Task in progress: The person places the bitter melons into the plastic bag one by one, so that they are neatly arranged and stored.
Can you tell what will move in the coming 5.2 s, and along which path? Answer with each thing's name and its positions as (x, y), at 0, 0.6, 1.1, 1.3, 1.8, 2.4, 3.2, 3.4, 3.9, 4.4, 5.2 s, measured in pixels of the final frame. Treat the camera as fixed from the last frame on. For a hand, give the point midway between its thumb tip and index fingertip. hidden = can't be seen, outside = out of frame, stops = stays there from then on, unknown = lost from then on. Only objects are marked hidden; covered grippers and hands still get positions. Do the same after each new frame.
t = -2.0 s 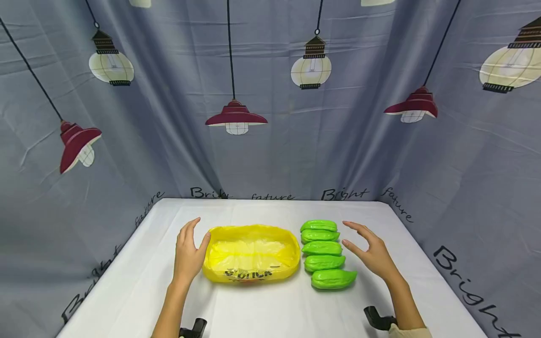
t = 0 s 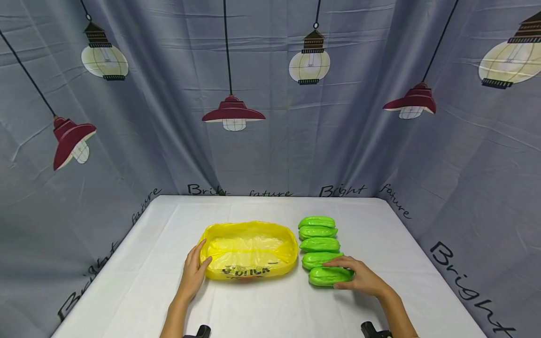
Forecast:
green bitter melon: (330, 276) (330, 278) (330, 281) (330, 281) (330, 280) (329, 281) (331, 276) (331, 268) (326, 247) (308, 230) (256, 233)
right hand: (334, 277) (335, 281) (334, 282) (334, 283) (334, 283) (333, 283) (336, 276) (337, 268) (331, 245) (312, 229) (259, 232)

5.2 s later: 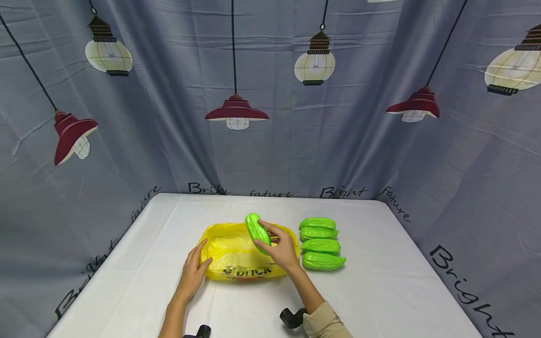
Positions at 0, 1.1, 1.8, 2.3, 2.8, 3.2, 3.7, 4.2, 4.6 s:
green bitter melon: (259, 234) (224, 246) (218, 250) stops
right hand: (261, 232) (227, 242) (219, 247) (219, 245) (216, 248) (215, 248) (215, 247) (218, 245) (230, 240)

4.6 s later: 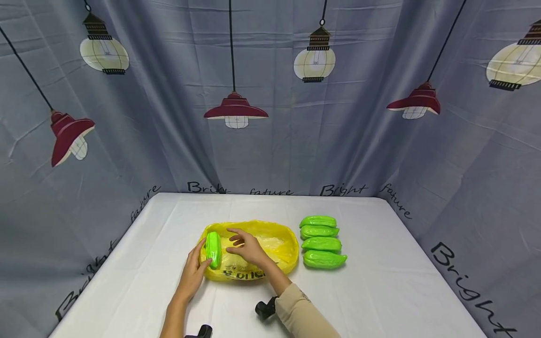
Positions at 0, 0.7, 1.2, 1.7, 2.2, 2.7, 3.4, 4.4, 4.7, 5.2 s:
green bitter melon: (323, 260) (323, 260) (323, 260) (323, 260) (323, 260) (324, 263) (323, 268) (315, 263) (303, 246) (286, 230)
right hand: (231, 240) (284, 213) (318, 226) (323, 246) (325, 254) (324, 261) (324, 265) (319, 259) (308, 242) (291, 227)

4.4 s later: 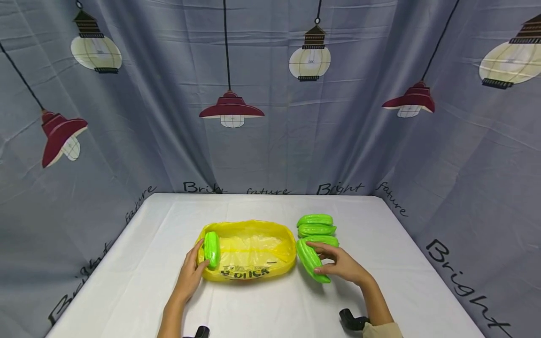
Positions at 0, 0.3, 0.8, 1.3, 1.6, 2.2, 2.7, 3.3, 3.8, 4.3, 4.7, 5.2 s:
green bitter melon: (312, 262) (300, 245) (283, 229) (265, 225) (255, 227) (234, 238) (230, 246) (226, 249) stops
right hand: (316, 257) (305, 241) (288, 226) (268, 222) (258, 225) (235, 235) (231, 245) (228, 248) stops

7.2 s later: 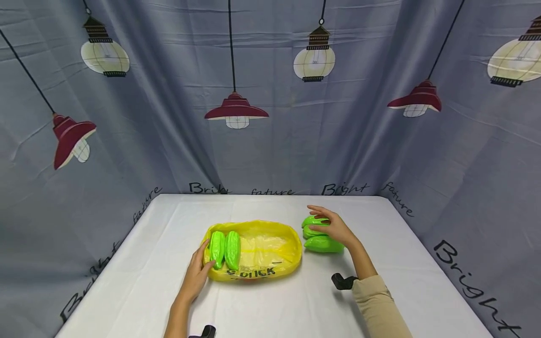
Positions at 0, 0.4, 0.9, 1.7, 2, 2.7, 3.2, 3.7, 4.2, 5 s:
green bitter melon: (324, 244) (324, 244) (324, 244) (324, 248) (325, 252) (325, 256) (326, 257) (326, 258) (323, 251) (305, 234)
right hand: (313, 217) (326, 227) (328, 235) (328, 245) (329, 248) (329, 251) (329, 254) (331, 253) (329, 248) (312, 231)

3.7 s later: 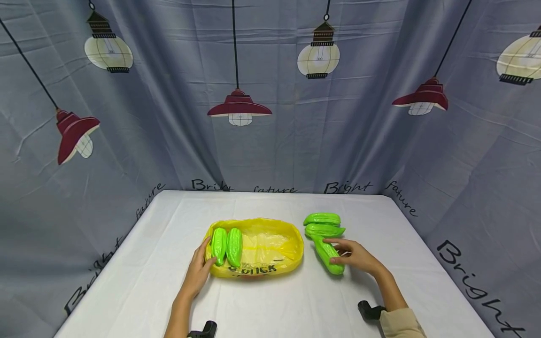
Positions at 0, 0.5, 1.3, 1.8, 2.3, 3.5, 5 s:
green bitter melon: (328, 256) (324, 250) (307, 232) (284, 230) (261, 238) (248, 249) (248, 249)
right hand: (333, 251) (330, 246) (314, 229) (286, 228) (263, 235) (250, 245) (251, 245)

